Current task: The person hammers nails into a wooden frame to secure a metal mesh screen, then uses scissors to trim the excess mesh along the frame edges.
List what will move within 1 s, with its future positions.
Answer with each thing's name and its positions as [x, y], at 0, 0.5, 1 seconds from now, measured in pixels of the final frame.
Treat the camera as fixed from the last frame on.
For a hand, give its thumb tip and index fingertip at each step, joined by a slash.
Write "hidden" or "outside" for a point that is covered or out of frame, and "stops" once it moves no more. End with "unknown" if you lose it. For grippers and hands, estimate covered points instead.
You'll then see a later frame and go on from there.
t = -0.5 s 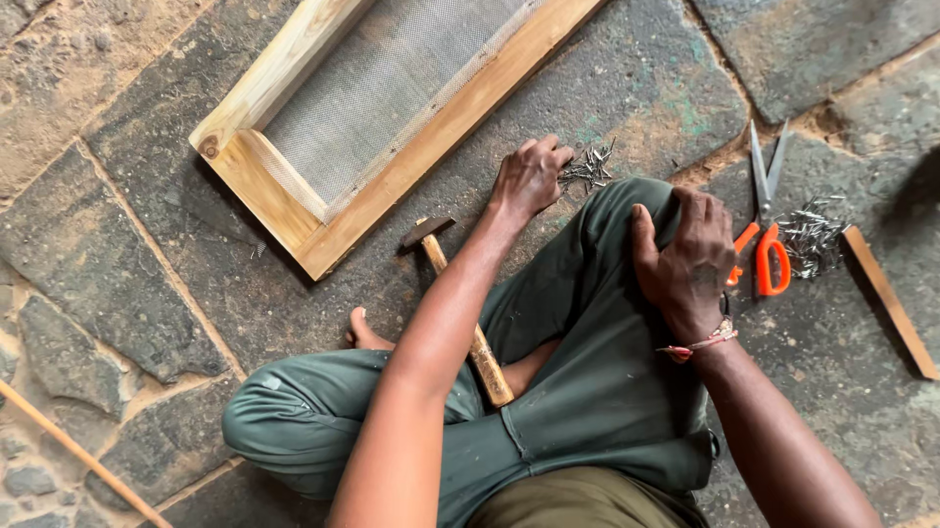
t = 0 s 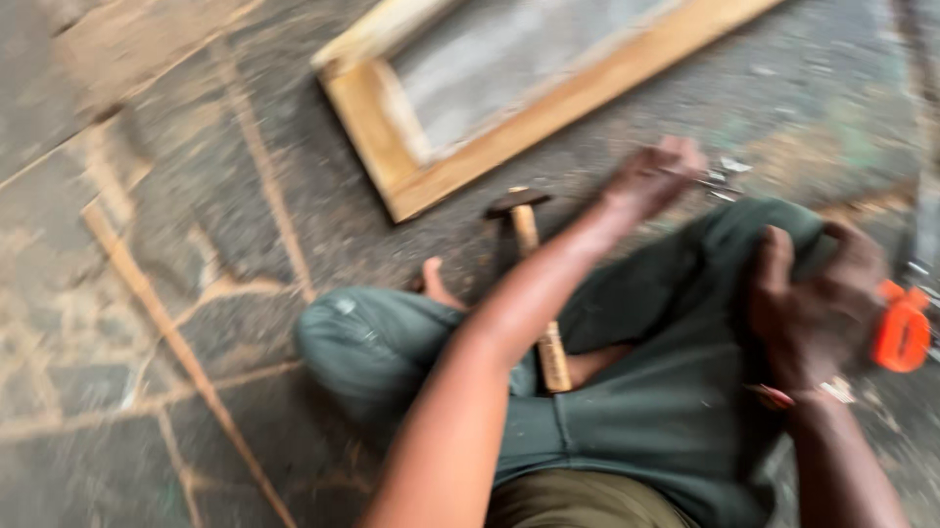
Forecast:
left hand: [687, 172]/[676, 181] [614, 163]/[623, 155] [409, 154]/[412, 148]
right hand: [783, 255]/[823, 249] [783, 266]/[816, 253] [490, 277]/[512, 230]

